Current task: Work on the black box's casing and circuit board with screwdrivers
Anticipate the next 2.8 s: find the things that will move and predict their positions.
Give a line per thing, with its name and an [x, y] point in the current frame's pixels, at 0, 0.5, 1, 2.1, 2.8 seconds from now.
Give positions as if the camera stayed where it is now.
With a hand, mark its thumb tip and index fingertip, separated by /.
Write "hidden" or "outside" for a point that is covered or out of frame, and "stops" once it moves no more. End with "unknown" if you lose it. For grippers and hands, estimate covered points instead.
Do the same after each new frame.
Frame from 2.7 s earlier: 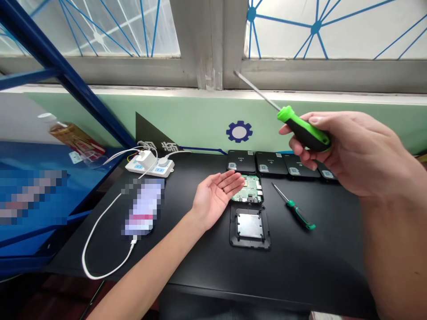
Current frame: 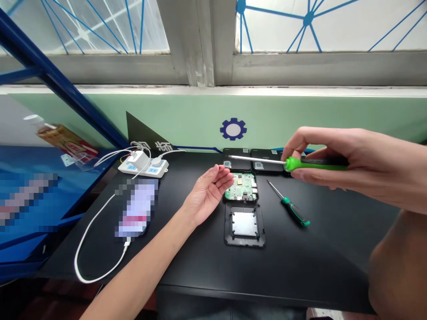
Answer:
large screwdriver with lime green and black handle: [294, 164] [287, 169] hidden [287, 195] [276, 212]
left hand: [222, 166]/[222, 169] [230, 174]/[230, 175] [231, 174]/[234, 179] [262, 233]/[258, 232] [263, 240]/[258, 238]
right hand: [295, 165]/[292, 163] [287, 180]/[289, 177] unknown

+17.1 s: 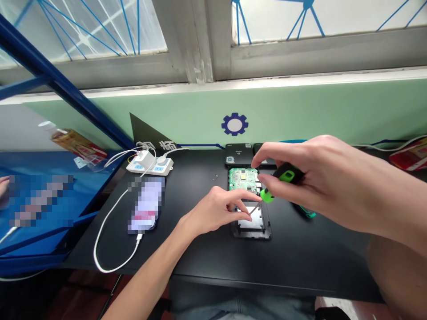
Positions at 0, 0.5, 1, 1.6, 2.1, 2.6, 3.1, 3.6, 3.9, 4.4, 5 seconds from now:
large screwdriver with lime green and black handle: [271, 190] [256, 190] [253, 193] [249, 196] [248, 194] [249, 192] [247, 192] [249, 192] [250, 188] [254, 188] [252, 192]
left hand: [254, 219]/[261, 201] [241, 217]/[243, 210] [242, 215]/[243, 211] [243, 217]/[242, 216] [240, 218]/[240, 218] [241, 216]/[239, 216] [230, 202]/[231, 204] [237, 220]/[234, 210] [239, 215]/[237, 212] [238, 209]/[235, 208] [243, 217]/[239, 216]
right hand: [266, 178]/[266, 179] [241, 199]/[265, 197] [239, 199]/[260, 199] [237, 203]/[258, 202] [235, 200]/[259, 200] [237, 198]/[262, 198] [235, 196]/[257, 199] [238, 194]/[261, 193] [241, 192]/[259, 190] [246, 190]/[264, 191] [243, 195]/[262, 193]

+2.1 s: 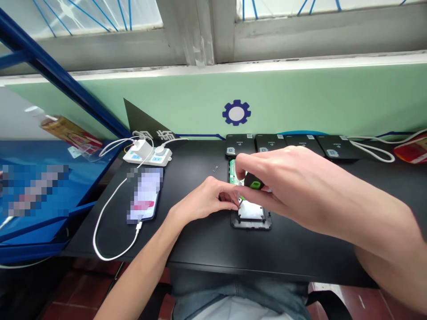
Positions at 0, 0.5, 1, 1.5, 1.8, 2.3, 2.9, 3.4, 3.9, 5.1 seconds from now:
large screwdriver with lime green and black handle: [251, 183] [253, 181] [250, 182] [252, 181] [253, 177] [258, 177] [256, 181] [253, 183] stops
left hand: [240, 209]/[240, 209] [241, 207]/[239, 207] [231, 193]/[231, 195] [237, 210]/[234, 201] [239, 206]/[237, 203] [239, 200]/[236, 199] [244, 207]/[239, 207] [246, 208]/[240, 210] [244, 211]/[240, 209] [244, 222]/[237, 205]
right hand: [237, 190]/[263, 190] [239, 187]/[266, 188] [237, 186]/[260, 189] [241, 183]/[265, 183] [243, 181]/[263, 180] [250, 179]/[269, 180] [245, 184]/[266, 183] [240, 190]/[262, 187] [241, 190]/[263, 187] [240, 185]/[267, 193]

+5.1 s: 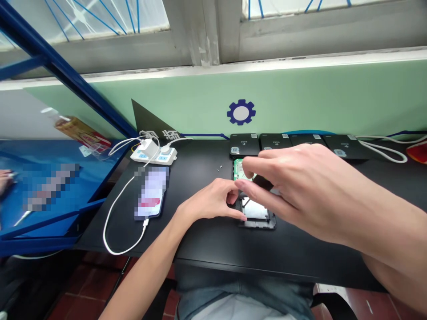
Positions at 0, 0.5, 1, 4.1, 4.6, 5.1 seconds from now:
large screwdriver with lime green and black handle: [260, 183] [256, 188] [252, 192] [259, 184] [257, 182] [254, 186]

